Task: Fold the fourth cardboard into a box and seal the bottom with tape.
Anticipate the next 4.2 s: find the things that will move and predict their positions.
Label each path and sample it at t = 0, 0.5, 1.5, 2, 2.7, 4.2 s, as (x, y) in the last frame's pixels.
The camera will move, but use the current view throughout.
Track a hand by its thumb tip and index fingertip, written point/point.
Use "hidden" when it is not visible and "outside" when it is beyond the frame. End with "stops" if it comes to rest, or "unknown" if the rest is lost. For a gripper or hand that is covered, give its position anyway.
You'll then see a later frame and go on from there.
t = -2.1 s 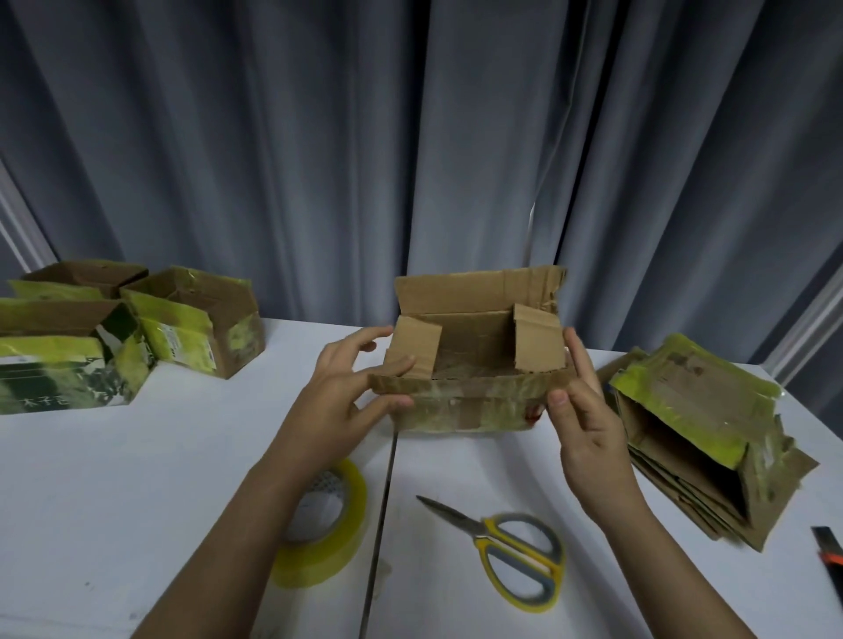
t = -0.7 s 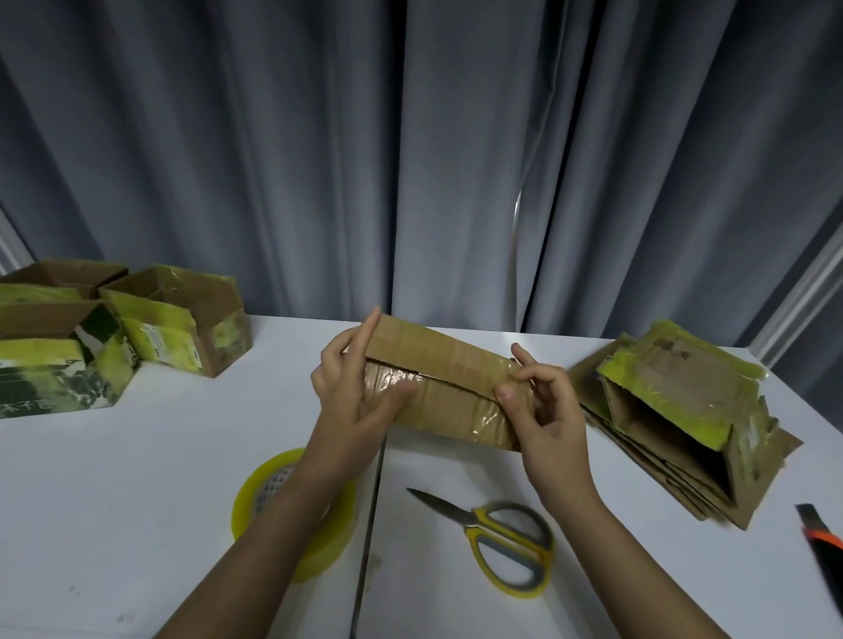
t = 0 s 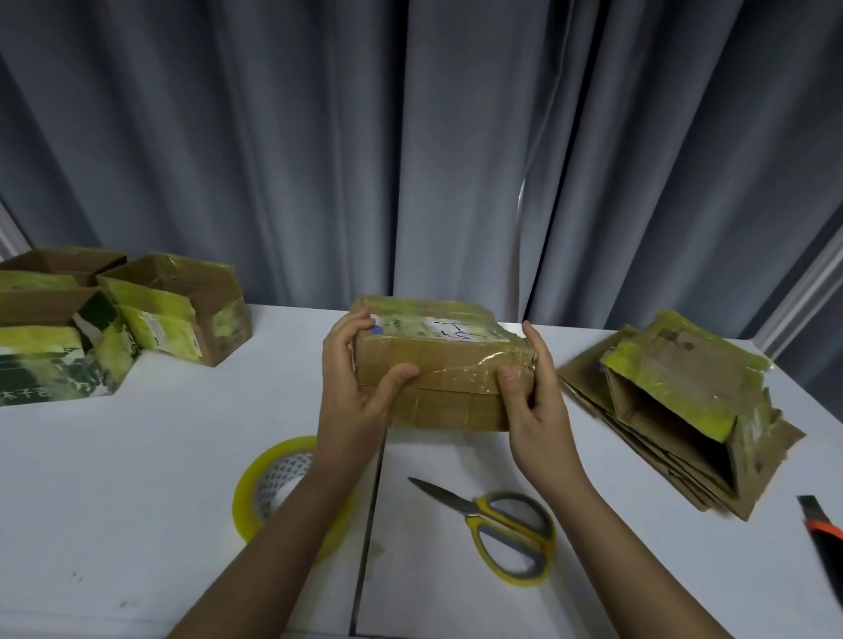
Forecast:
small brown cardboard box: (441, 362) (443, 393) stops
yellowish packing tape roll: (292, 497) (292, 497) (272, 531) (223, 533) (250, 544) (255, 547)
left hand: (412, 357)/(372, 310) (407, 425)/(384, 355) (344, 558)/(320, 484) (304, 533)/(295, 484) (330, 538)/(315, 492) (347, 533)/(330, 494)
right hand: (507, 366)/(524, 321) (483, 427)/(495, 380) (374, 516)/(368, 466) (318, 521)/(320, 492) (365, 498)/(368, 451) (345, 495)/(360, 496)

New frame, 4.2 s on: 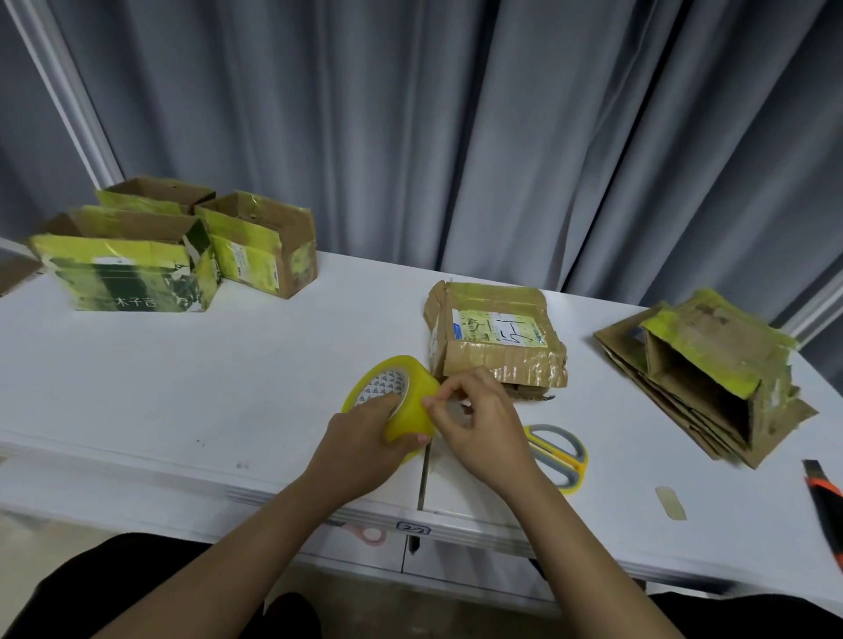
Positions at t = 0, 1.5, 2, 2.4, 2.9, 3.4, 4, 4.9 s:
small brown cardboard box: (497, 339) (497, 339) (497, 339) (497, 339) (497, 339) (497, 339) (502, 335) (482, 351)
yellowish packing tape roll: (393, 402) (404, 433) (525, 457) (637, 434) (640, 440) (632, 420) (647, 397) (611, 444)
left hand: (427, 427)/(407, 401) (436, 373)/(422, 380) (524, 356)/(519, 363) (502, 395)/(497, 402) (471, 419)/(475, 423) (458, 414)/(469, 400) (458, 371)/(489, 332) (444, 444)/(469, 359)
right hand: (427, 398)/(438, 400) (435, 395)/(451, 353) (522, 484)/(514, 454) (600, 425)/(633, 403) (584, 436)/(592, 419) (578, 420)/(579, 413) (594, 398)/(591, 392) (573, 433)/(575, 424)

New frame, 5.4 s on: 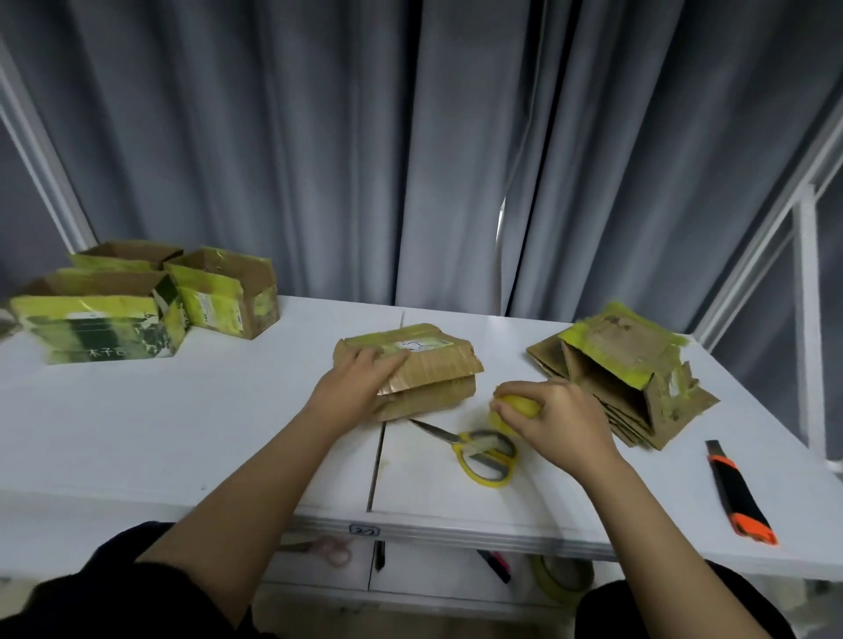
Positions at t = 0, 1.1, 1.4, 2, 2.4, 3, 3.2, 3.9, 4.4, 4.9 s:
small brown cardboard box: (415, 370) (357, 363) (365, 356) stops
yellowish packing tape roll: (529, 415) (470, 312) (454, 286) (413, 286) (410, 289) (405, 290) (403, 291) stops
left hand: (390, 391)/(404, 345) (350, 338)/(354, 319) (354, 327)/(357, 314) (351, 321)/(356, 306) (338, 322)/(315, 289) (271, 301)/(269, 301) (283, 308)/(280, 312) (307, 326)/(308, 329) (299, 348)/(300, 348) (360, 332)/(328, 291)
right hand: (493, 400)/(489, 392) (428, 274)/(424, 278) (407, 248)/(407, 251) (352, 253)/(361, 262) (346, 259)/(358, 269) (339, 265)/(354, 273) (336, 269)/(343, 266) (334, 266)/(343, 251) (331, 269)/(341, 251) (358, 242)/(374, 255)

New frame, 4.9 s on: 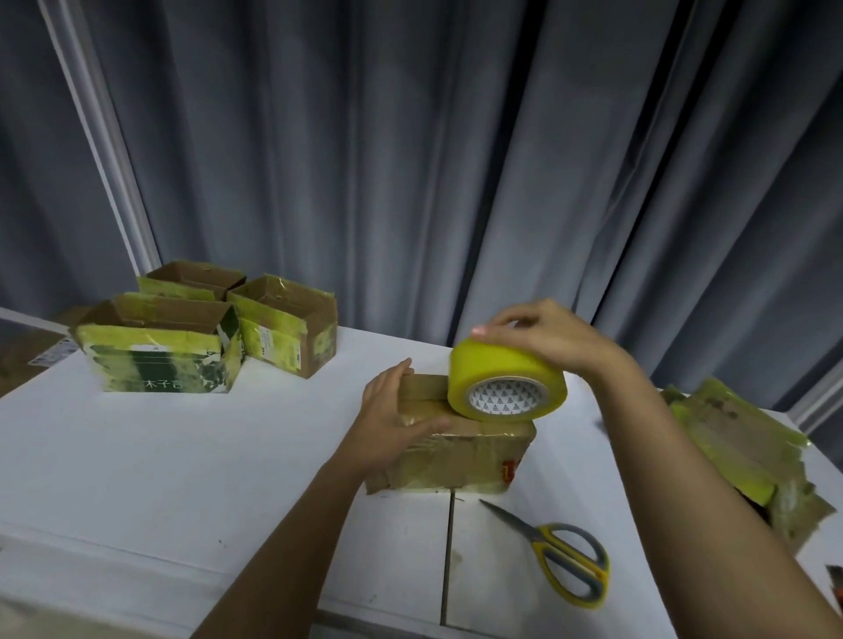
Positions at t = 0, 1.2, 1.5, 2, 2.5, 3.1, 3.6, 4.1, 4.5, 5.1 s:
small brown cardboard box: (454, 440) (460, 437) (459, 436) (466, 433) (464, 430) (461, 433) (458, 431) (455, 430) (456, 430) (528, 375)
yellowish packing tape roll: (507, 383) (603, 400) (597, 419) (577, 430) (575, 427) (575, 430) (578, 436) (576, 442) (575, 453) (499, 461)
left hand: (449, 414)/(410, 356) (448, 421)/(425, 376) (448, 423)/(425, 377) (453, 419)/(495, 386) (490, 401)/(475, 369) (484, 388)/(426, 367) (415, 377)/(422, 347) (544, 401)/(527, 368) (535, 441)/(522, 384) (487, 391)/(474, 418)
right hand: (470, 326)/(477, 332) (540, 361)/(578, 363) (535, 380)/(572, 389) (520, 389)/(557, 403) (518, 387)/(552, 401) (518, 386)/(551, 399) (521, 389)/(552, 404) (523, 391)/(555, 411) (532, 398)/(550, 405) (510, 439)/(521, 408)

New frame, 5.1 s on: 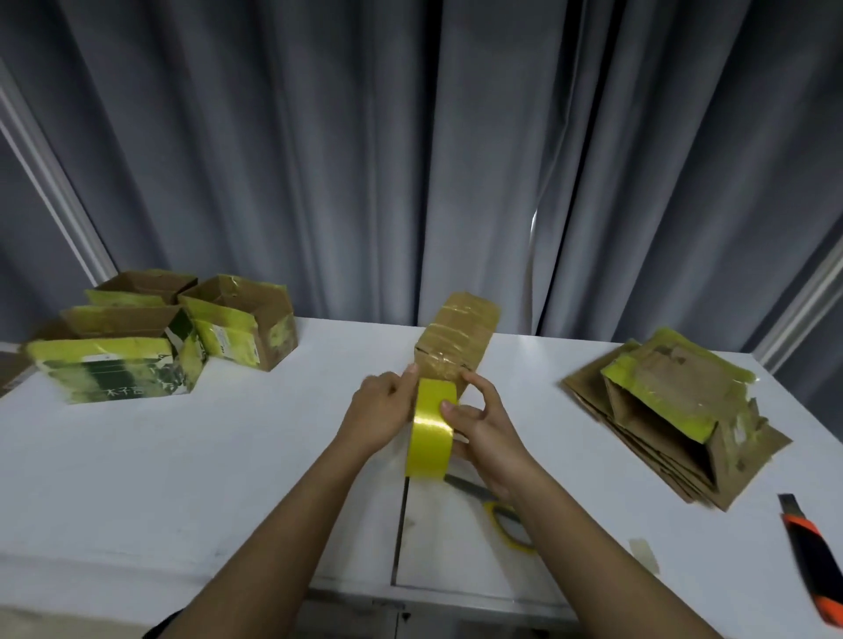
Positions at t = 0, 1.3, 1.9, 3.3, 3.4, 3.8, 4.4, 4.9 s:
small brown cardboard box: (454, 343) (449, 361) stops
yellowish packing tape roll: (432, 428) (371, 475) (378, 462) (382, 464) (381, 465) (381, 465) (378, 465) (313, 457)
yellow and grey scissors: (499, 510) (499, 510) (498, 502) (452, 421) (453, 419) (458, 421) (463, 421) (462, 450)
left hand: (415, 362)/(410, 390) (394, 398)/(386, 410) (391, 394)/(395, 395) (395, 391)/(389, 401) (395, 393)/(389, 400) (392, 393)/(389, 401) (384, 392)/(382, 399) (360, 438)/(363, 440)
right hand: (438, 406)/(453, 375) (406, 350)/(397, 327) (501, 492)/(503, 483) (432, 426)/(449, 426) (428, 423)/(448, 425) (431, 431)/(458, 426) (432, 428)/(468, 420) (442, 462)/(469, 445)

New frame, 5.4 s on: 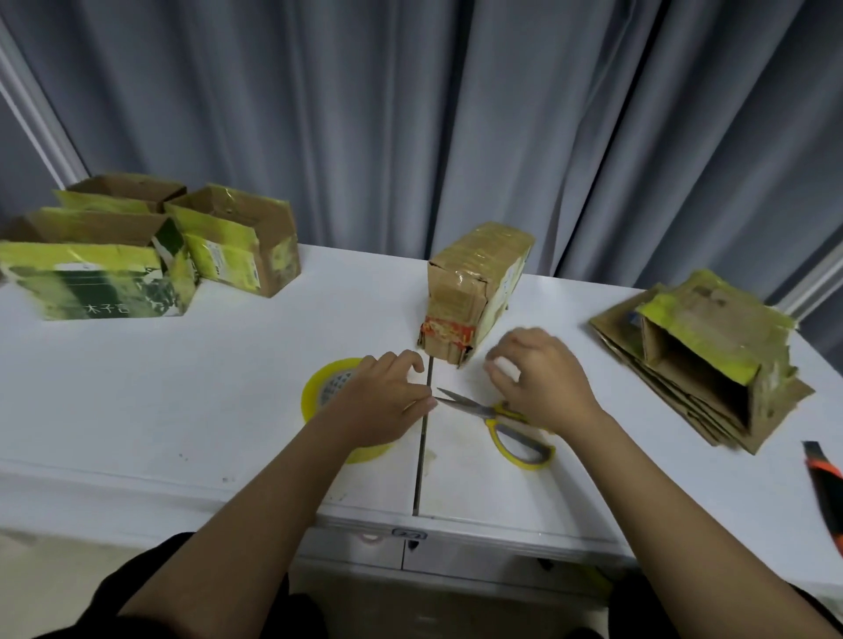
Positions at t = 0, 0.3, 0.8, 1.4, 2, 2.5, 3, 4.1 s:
small brown cardboard box: (476, 290) (476, 290) (477, 287) (481, 284) (478, 281) (480, 288) (482, 257) (361, 255)
left hand: (432, 401)/(415, 412) (418, 377)/(437, 394) (454, 272)/(463, 246) (452, 270)/(478, 255) (449, 273)/(472, 256) (463, 286)/(468, 261) (446, 270)/(431, 266) (325, 289)/(282, 258)
right hand: (490, 362)/(490, 355) (487, 297)/(482, 247) (496, 291)/(485, 261) (467, 285)/(469, 246) (470, 310)/(488, 212) (510, 243)/(514, 216) (482, 295)/(561, 224) (396, 288)/(403, 270)

